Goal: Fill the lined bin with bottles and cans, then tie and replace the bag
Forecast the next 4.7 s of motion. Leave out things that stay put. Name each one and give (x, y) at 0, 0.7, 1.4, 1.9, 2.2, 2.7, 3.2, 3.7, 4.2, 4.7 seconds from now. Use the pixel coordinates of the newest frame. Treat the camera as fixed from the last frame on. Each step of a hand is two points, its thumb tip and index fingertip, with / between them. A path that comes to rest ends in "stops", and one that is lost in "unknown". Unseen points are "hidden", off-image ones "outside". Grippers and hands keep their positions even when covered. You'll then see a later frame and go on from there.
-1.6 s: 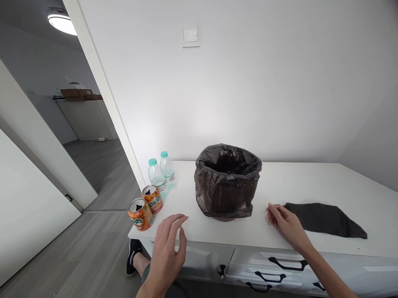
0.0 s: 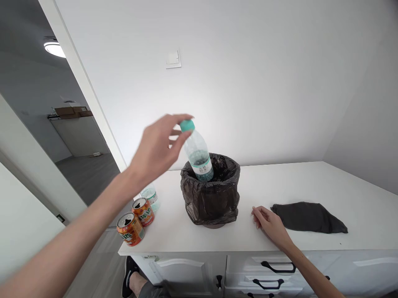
clear bottle with teal cap: (198, 153) (206, 175) (196, 175) stops
clear bottle with teal cap: (149, 196) (149, 196) (150, 190) (187, 142) (212, 168) (208, 171) stops
orange soda can: (144, 212) (144, 212) (144, 212) (144, 212) (144, 212) (144, 212) (144, 212) (156, 189) (207, 171) hidden
left hand: (190, 126)/(190, 116) (207, 175)/(208, 172) (150, 175)/(148, 172) (179, 126)/(177, 112) (215, 154)/(213, 151) (202, 152)/(202, 157) unknown

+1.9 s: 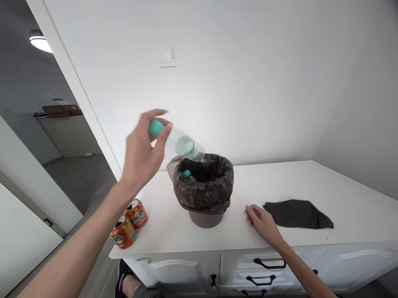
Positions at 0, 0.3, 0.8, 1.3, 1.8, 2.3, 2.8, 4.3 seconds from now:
clear bottle with teal cap: (178, 142) (205, 168) (202, 172) stops
orange soda can: (137, 214) (137, 214) (137, 214) (137, 214) (148, 191) (199, 172) hidden hidden
left hand: (169, 126)/(168, 111) (207, 154)/(207, 152) (195, 152)/(196, 157) unknown

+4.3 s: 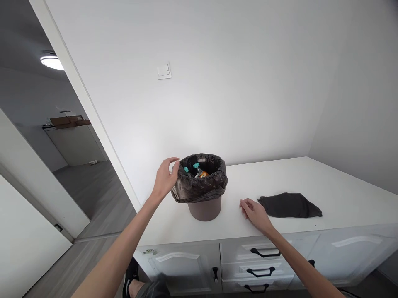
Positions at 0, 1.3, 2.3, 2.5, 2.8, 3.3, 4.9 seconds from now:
black trash bag: (200, 180) (200, 168) (204, 176) (205, 177) (199, 162) (197, 161) (196, 164)
left hand: (180, 161)/(181, 159) (170, 152)/(166, 146) unknown
right hand: (240, 201)/(242, 211) (229, 148)/(235, 144) unknown

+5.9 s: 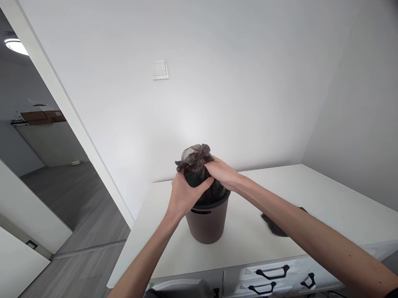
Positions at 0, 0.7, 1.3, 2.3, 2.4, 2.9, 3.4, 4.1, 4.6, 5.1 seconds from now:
black trash bag: (202, 176) (211, 184) (208, 184) (216, 179) (217, 180) (206, 182) (201, 186) (198, 190) (206, 175) (275, 166)
left hand: (212, 177)/(196, 163) (199, 177)/(208, 173) (197, 170)/(207, 171) (214, 179)/(214, 189) (214, 175)/(215, 188) (201, 157)/(208, 161) (189, 162)/(191, 171) (183, 165)/(185, 170) (157, 194)/(162, 195) (160, 224)/(162, 229)
right hand: (196, 164)/(186, 163) (209, 170)/(215, 182) (216, 174)/(208, 176) (222, 165)/(210, 162) (218, 163)/(210, 162) (217, 165)/(204, 168) (225, 179)/(222, 184) (209, 187)/(206, 176) (207, 152)/(213, 157) (292, 132)/(296, 135)

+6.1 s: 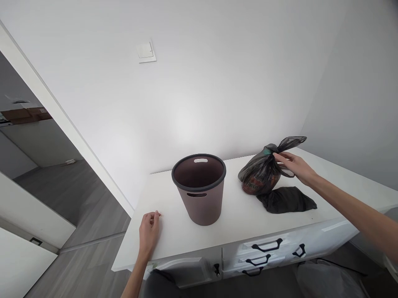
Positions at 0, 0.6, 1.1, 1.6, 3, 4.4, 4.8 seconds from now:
black trash bag: (262, 171) (268, 173) (259, 169) (289, 181) stops
black trash bag: (287, 200) (287, 200) (287, 200) (287, 200) (274, 203) stops
right hand: (272, 153)/(275, 155) (277, 180)/(285, 167) (262, 171)/(268, 163) (275, 185)/(287, 172) (265, 210)/(266, 198) stops

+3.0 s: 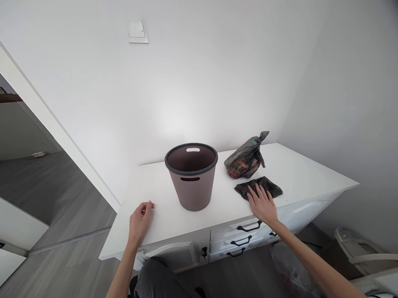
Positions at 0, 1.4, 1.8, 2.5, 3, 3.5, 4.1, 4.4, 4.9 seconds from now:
black trash bag: (257, 188) (257, 189) (257, 189) (244, 215) (242, 273) (215, 260) (229, 292) outside hidden
left hand: (153, 202)/(155, 209) (152, 203)/(155, 210) (153, 202)/(156, 209) (160, 213)/(162, 220) (221, 248)/(218, 252) (189, 244)/(184, 251) (187, 223)/(188, 219) (182, 211)/(183, 215) (243, 235)/(232, 224)
right hand: (249, 196)/(250, 186) (250, 195)/(249, 185) (250, 194)/(249, 185) (250, 208)/(238, 211) (240, 220)/(227, 220) (243, 229)/(234, 218) (266, 238)/(254, 238) (281, 248)/(264, 225) outside/(210, 282)

